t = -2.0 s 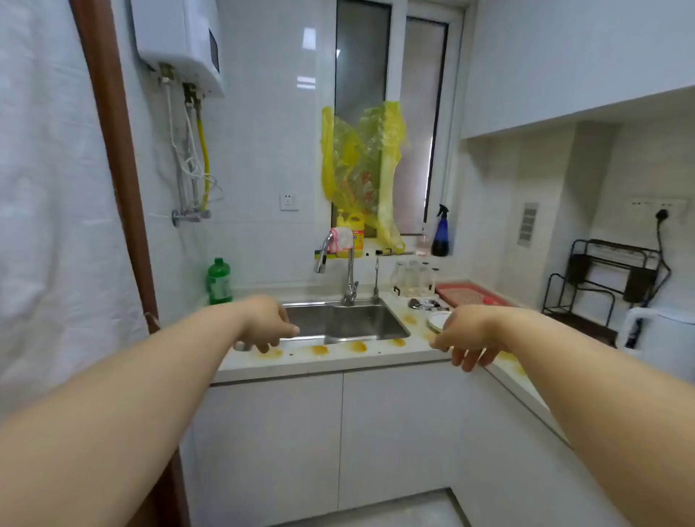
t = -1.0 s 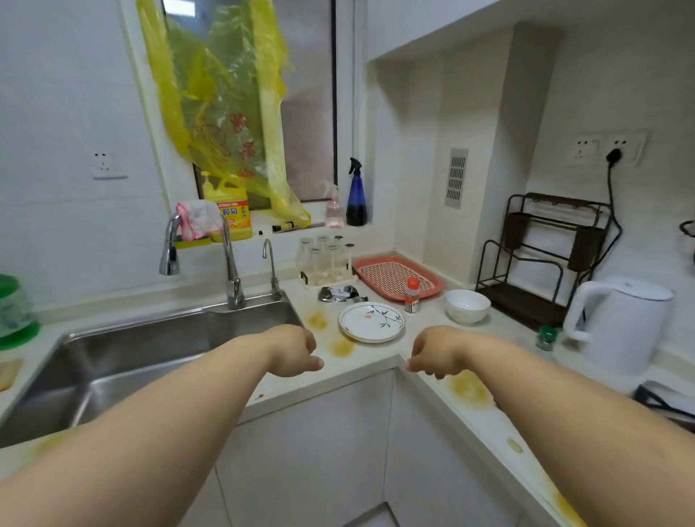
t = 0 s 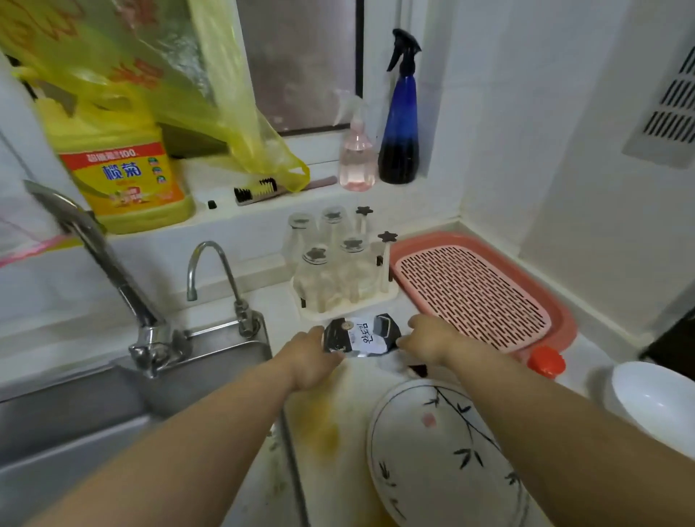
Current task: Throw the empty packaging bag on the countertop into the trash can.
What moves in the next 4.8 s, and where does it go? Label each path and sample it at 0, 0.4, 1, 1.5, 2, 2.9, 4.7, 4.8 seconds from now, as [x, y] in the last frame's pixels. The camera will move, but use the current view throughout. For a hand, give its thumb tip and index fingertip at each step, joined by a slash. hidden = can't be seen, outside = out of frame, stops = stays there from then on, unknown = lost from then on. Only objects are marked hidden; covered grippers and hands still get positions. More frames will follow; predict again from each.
black and white seaweed packet: [362, 335] [364, 333] [376, 349] outside outside outside hidden hidden
left hand: [341, 349]/[322, 329] [347, 331]/[329, 322] [371, 350]/[361, 343] outside outside outside unknown
right hand: [401, 337]/[409, 332] [390, 330]/[397, 333] [417, 344]/[406, 331] outside outside outside unknown

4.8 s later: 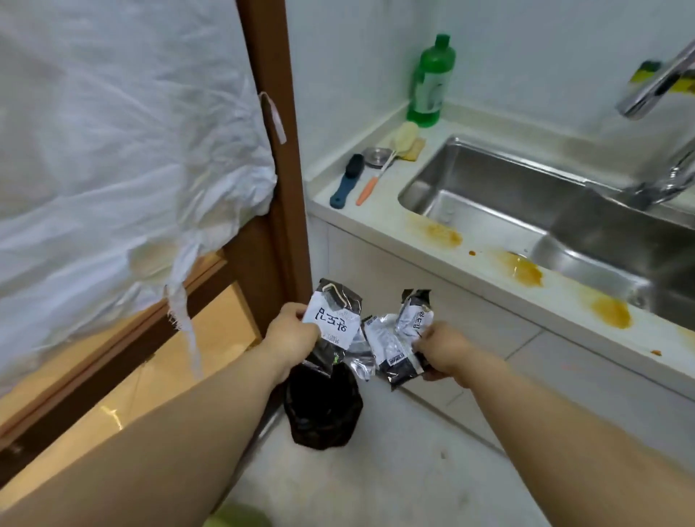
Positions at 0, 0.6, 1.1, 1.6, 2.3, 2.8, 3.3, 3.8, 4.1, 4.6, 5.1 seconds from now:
black and white seaweed packet: [332, 323] [314, 360] [317, 385] [318, 389] hidden hidden hidden hidden hidden hidden hidden
black and white seaweed packet: [397, 340] [349, 371] [332, 387] [327, 396] hidden hidden hidden hidden hidden hidden hidden
left hand: [315, 333]/[313, 313] [308, 352]/[299, 352] [313, 390]/[313, 378] [315, 387]/[313, 385] [431, 318]/[426, 320] outside unknown
right hand: [416, 345]/[418, 347] [359, 362]/[361, 367] [337, 391]/[339, 392] [334, 397]/[334, 396] [461, 321]/[455, 319] outside unknown

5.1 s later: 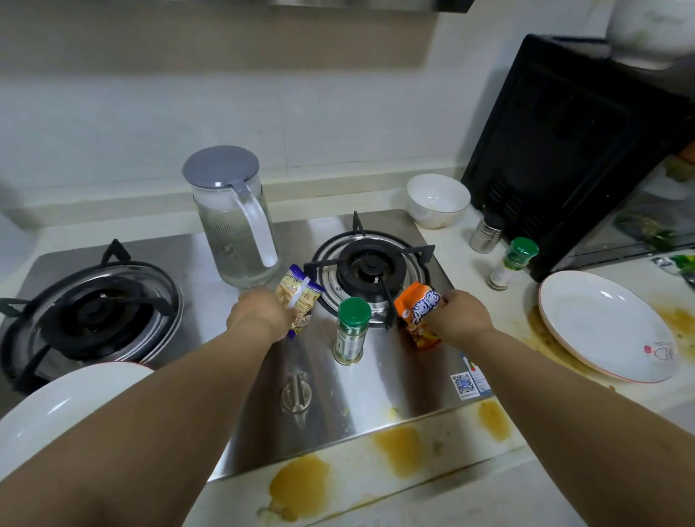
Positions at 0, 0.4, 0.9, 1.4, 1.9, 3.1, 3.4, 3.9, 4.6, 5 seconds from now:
blue and yellow snack wrapper: [299, 296] [295, 297] [271, 371] outside hidden hidden outside outside hidden hidden
orange snack wrapper: [419, 313] [415, 309] [420, 322] outside hidden hidden outside outside hidden hidden
left hand: [293, 308]/[270, 308] [276, 301]/[269, 312] [242, 390]/[240, 406] outside unknown
right hand: [428, 317]/[438, 316] [436, 316]/[438, 316] [472, 339]/[467, 338] outside unknown

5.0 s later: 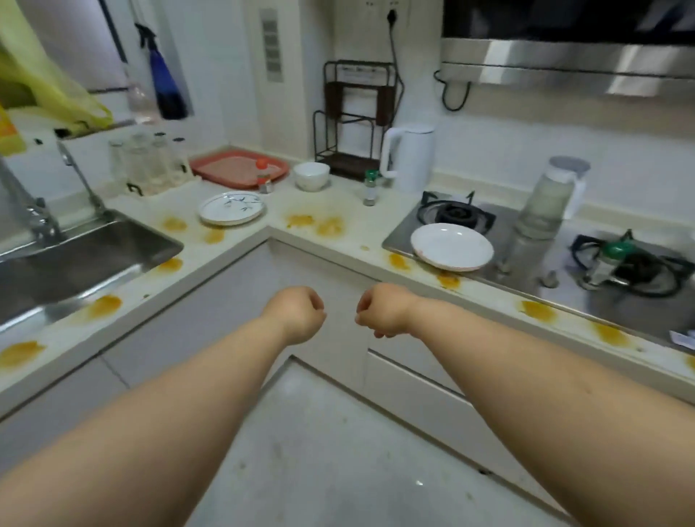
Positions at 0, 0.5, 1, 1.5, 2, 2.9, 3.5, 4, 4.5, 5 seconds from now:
green snack wrapper: hidden outside outside outside outside outside [684, 343] [254, 412] outside outside
left hand: [325, 308]/[321, 306] outside outside outside outside outside [677, 349]/[652, 338] [230, 438]/[214, 436] outside outside
right hand: [358, 314]/[365, 320] outside outside outside outside outside outside [300, 383]/[302, 385] [85, 495]/[85, 488] outside

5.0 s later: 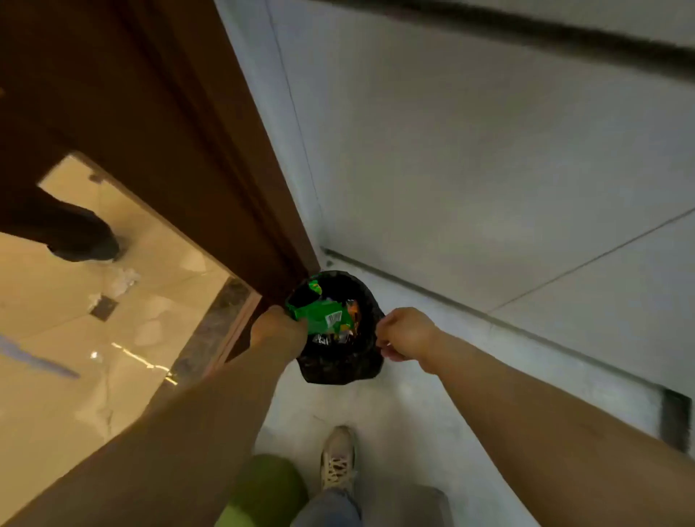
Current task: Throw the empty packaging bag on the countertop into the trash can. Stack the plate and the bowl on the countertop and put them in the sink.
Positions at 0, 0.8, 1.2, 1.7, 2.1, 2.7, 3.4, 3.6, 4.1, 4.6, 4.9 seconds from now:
green snack wrapper: [324, 316] [332, 339] [332, 339] hidden hidden hidden hidden hidden hidden hidden hidden
left hand: [300, 314]/[287, 322] [348, 259]/[348, 263] outside unknown
right hand: [382, 334]/[378, 334] [404, 272]/[400, 277] unknown

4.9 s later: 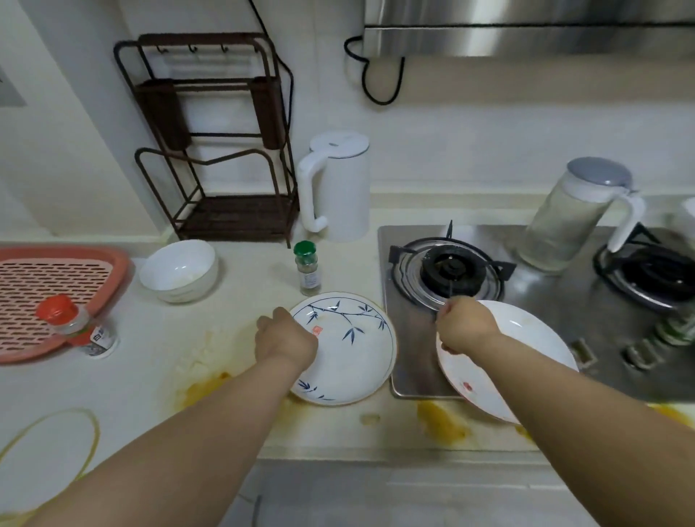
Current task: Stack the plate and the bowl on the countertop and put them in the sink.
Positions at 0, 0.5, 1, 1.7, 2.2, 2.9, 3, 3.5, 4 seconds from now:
white plate with red rim: [510, 359] [497, 361] [457, 333] [340, 336] [337, 345] [331, 321] [331, 321] hidden hidden
left hand: [299, 333]/[287, 323] [449, 345]/[437, 340] [386, 331]/[392, 327] [270, 346]/[278, 343] [269, 348]/[268, 342] [480, 323]/[488, 337] [541, 329]/[555, 344] outside outside
right hand: [446, 324]/[441, 325] [590, 392]/[589, 393] [538, 347]/[530, 354] [407, 343]/[398, 344] [405, 351]/[396, 350] [587, 372]/[590, 370] [644, 383]/[653, 386] outside outside

